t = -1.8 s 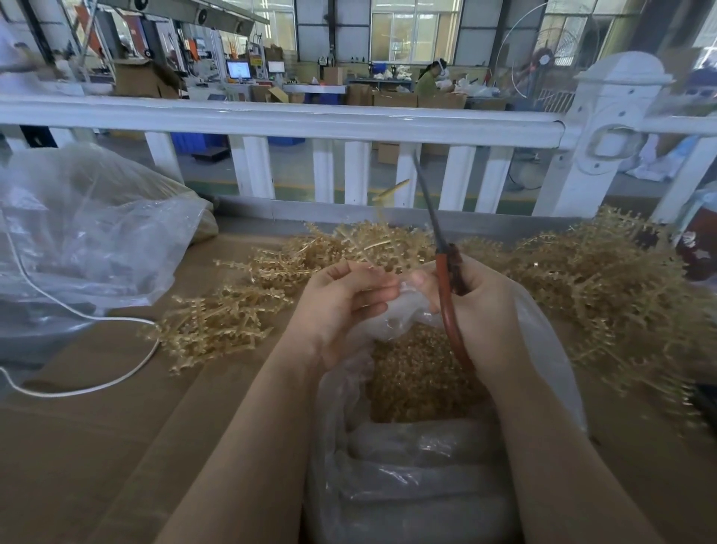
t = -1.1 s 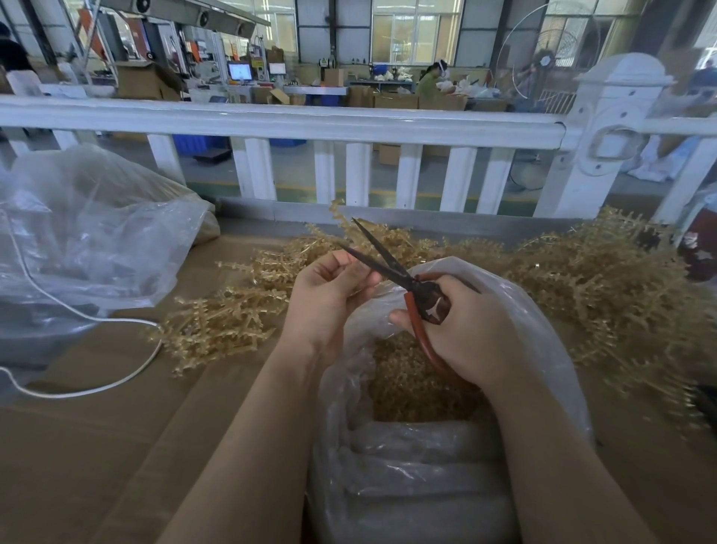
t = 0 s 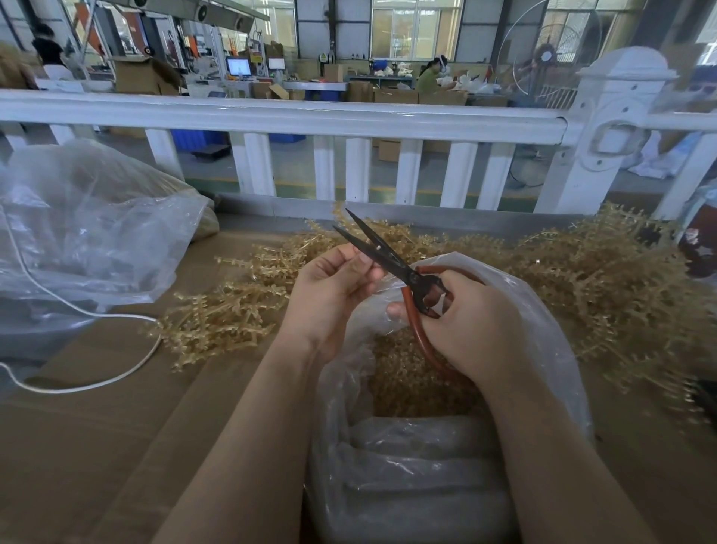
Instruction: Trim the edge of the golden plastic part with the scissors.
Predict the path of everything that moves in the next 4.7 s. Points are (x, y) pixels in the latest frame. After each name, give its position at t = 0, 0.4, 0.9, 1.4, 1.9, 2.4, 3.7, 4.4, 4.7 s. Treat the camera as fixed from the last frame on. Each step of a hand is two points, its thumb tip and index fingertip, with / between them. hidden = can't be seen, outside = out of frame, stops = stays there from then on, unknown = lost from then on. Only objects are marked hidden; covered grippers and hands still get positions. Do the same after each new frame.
red-handled scissors: (413, 279) (415, 278) (416, 277) (417, 276) (430, 258) (424, 261) (416, 278) stops
golden plastic sprig: (363, 241) (359, 239) (365, 235) (366, 237) (383, 258) (376, 246) (372, 239) stops
left hand: (372, 260)/(380, 260) (369, 254)/(378, 255) (375, 256)/(380, 259) (375, 258)/(384, 260) (405, 289)/(406, 287) (381, 262)/(383, 275) (364, 254)/(371, 258) (367, 258)/(375, 262) (368, 254)/(377, 261)
right hand: (391, 302)/(412, 281) (390, 302)/(414, 280) (393, 299)/(420, 279) (392, 298)/(416, 284) (403, 284)/(411, 287) (397, 287)/(414, 283) (394, 297)/(422, 287) stops

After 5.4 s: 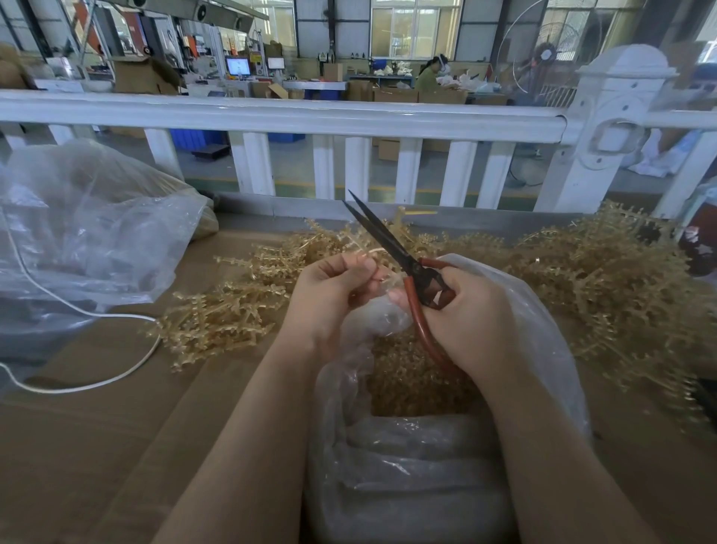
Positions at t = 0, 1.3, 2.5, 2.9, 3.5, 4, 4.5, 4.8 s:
red-handled scissors: (416, 270) (415, 278) (413, 281) stops
golden plastic sprig: (381, 247) (380, 250) (379, 253) (380, 253) (376, 258) (374, 258) stops
left hand: (373, 265)/(380, 271) (364, 259)/(378, 260) (354, 254)/(366, 252) (358, 252)/(371, 253) (358, 255)/(367, 256) (346, 242)/(356, 244) (340, 251)/(357, 253) (348, 254)/(363, 258)
right hand: (391, 290)/(411, 290) (385, 300)/(416, 285) (383, 303)/(416, 294) (384, 304)/(414, 293) (383, 310)/(400, 286) (383, 308)/(405, 298) (384, 312)/(406, 290) (397, 298)/(410, 296)

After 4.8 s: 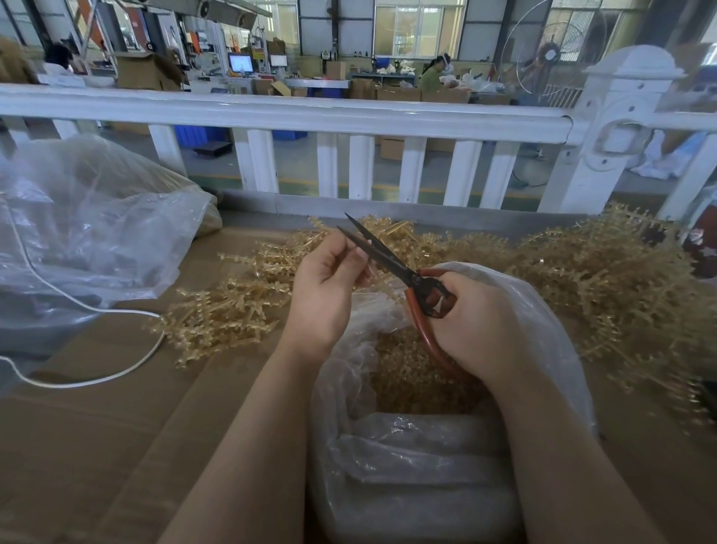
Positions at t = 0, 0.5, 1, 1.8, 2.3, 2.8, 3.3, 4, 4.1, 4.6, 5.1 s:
red-handled scissors: (417, 283) (416, 281) (416, 281) (439, 262) (438, 260) (446, 253) (449, 248) (514, 236) (496, 235) (469, 239) (456, 246)
golden plastic sprig: (378, 258) (378, 259) (378, 257) (365, 261) (371, 275) (373, 271) (371, 276) (422, 255) (414, 259) (407, 261) (394, 254)
left hand: (356, 252)/(370, 256) (356, 251)/(372, 256) (355, 253)/(370, 257) (325, 243)/(338, 245) (325, 241)/(340, 240) (325, 242)/(339, 238) (319, 236)/(341, 233) (443, 291)/(432, 296) (433, 285)/(432, 282) (426, 282)/(425, 277) (409, 274)/(411, 258)
right hand: (404, 297)/(416, 294) (406, 296)/(419, 292) (404, 296)/(419, 294) (414, 280)/(417, 285) (409, 279)/(421, 291) (413, 281)/(422, 287) (417, 290)/(425, 290) (458, 258)/(476, 257) (444, 264)/(455, 262) (429, 271)/(433, 270) (417, 267)/(427, 269)

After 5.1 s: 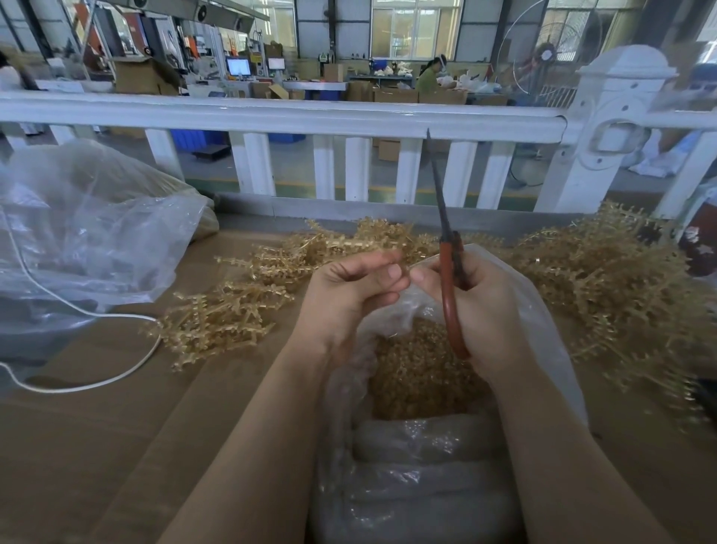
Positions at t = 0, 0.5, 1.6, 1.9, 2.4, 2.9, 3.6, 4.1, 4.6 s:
red-handled scissors: (448, 247) (416, 278) (415, 282) (417, 281) (419, 281) (418, 280) (428, 260) (422, 260) (418, 276)
golden plastic sprig: (387, 256) (369, 249) (356, 240) (374, 248) (374, 248) (374, 246) (387, 259) (383, 252) (380, 248)
left hand: (402, 275)/(403, 259) (370, 257)/(372, 243) (355, 257)/(366, 255) (363, 265)/(378, 265) (362, 267)/(379, 264) (364, 262)/(376, 270) (400, 286)/(408, 289) (392, 269)/(391, 277) (372, 257)/(374, 259)
right hand: (409, 268)/(420, 270) (390, 309)/(413, 281) (394, 309)/(416, 289) (398, 308)/(418, 287) (396, 306)/(419, 280) (396, 304)/(422, 287) (397, 284)/(405, 283) (397, 283)/(406, 287) (390, 304)/(415, 277)

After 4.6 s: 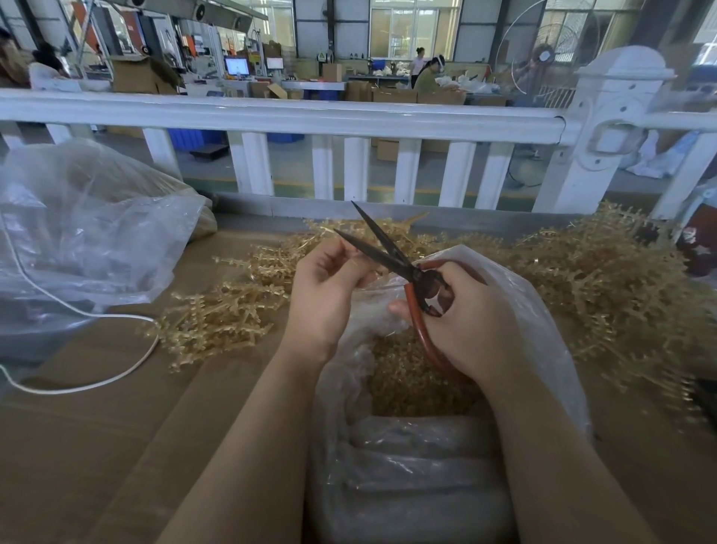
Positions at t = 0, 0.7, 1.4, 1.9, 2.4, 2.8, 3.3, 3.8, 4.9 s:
red-handled scissors: (417, 277) (412, 280) (425, 261) (424, 258) (420, 278) stops
golden plastic sprig: (379, 249) (375, 245) (386, 265) (388, 265) (383, 268) stops
left hand: (371, 258)/(373, 260) (362, 257)/(366, 259) (397, 287)/(396, 293) (390, 270)/(392, 272) (365, 262)/(374, 261) (366, 265)/(375, 267) (365, 264)/(375, 268) (375, 266)/(380, 268) (362, 251)/(373, 246)
right hand: (389, 304)/(414, 278) (388, 301)/(409, 281) (398, 284)/(405, 286) (402, 282)/(409, 292) (392, 304)/(420, 284) (394, 301)/(425, 289) (395, 301)/(424, 294) (402, 297)/(422, 288) (406, 293)/(424, 292)

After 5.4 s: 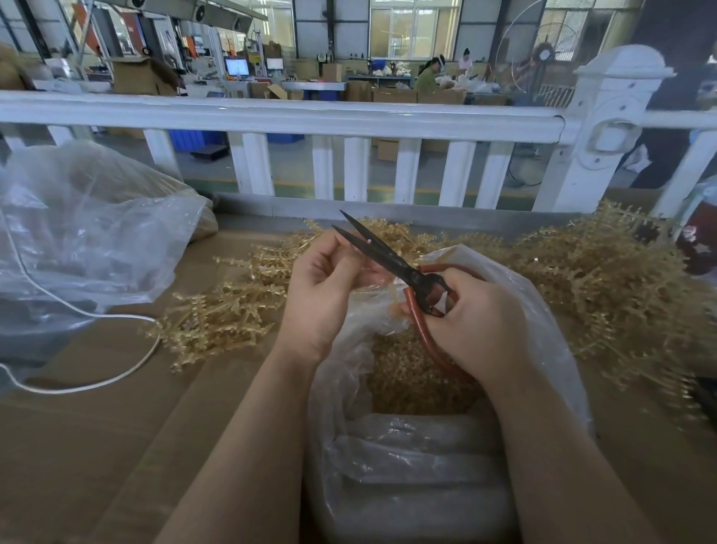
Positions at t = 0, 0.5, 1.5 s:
red-handled scissors: (417, 280) (417, 280) (410, 303)
golden plastic sprig: (381, 271) (382, 269) (328, 251)
left hand: (361, 249)/(374, 248) (362, 254)/(376, 250) (324, 255)/(312, 232)
right hand: (405, 293)/(419, 291) (400, 296)/(418, 289) (404, 311)/(429, 321)

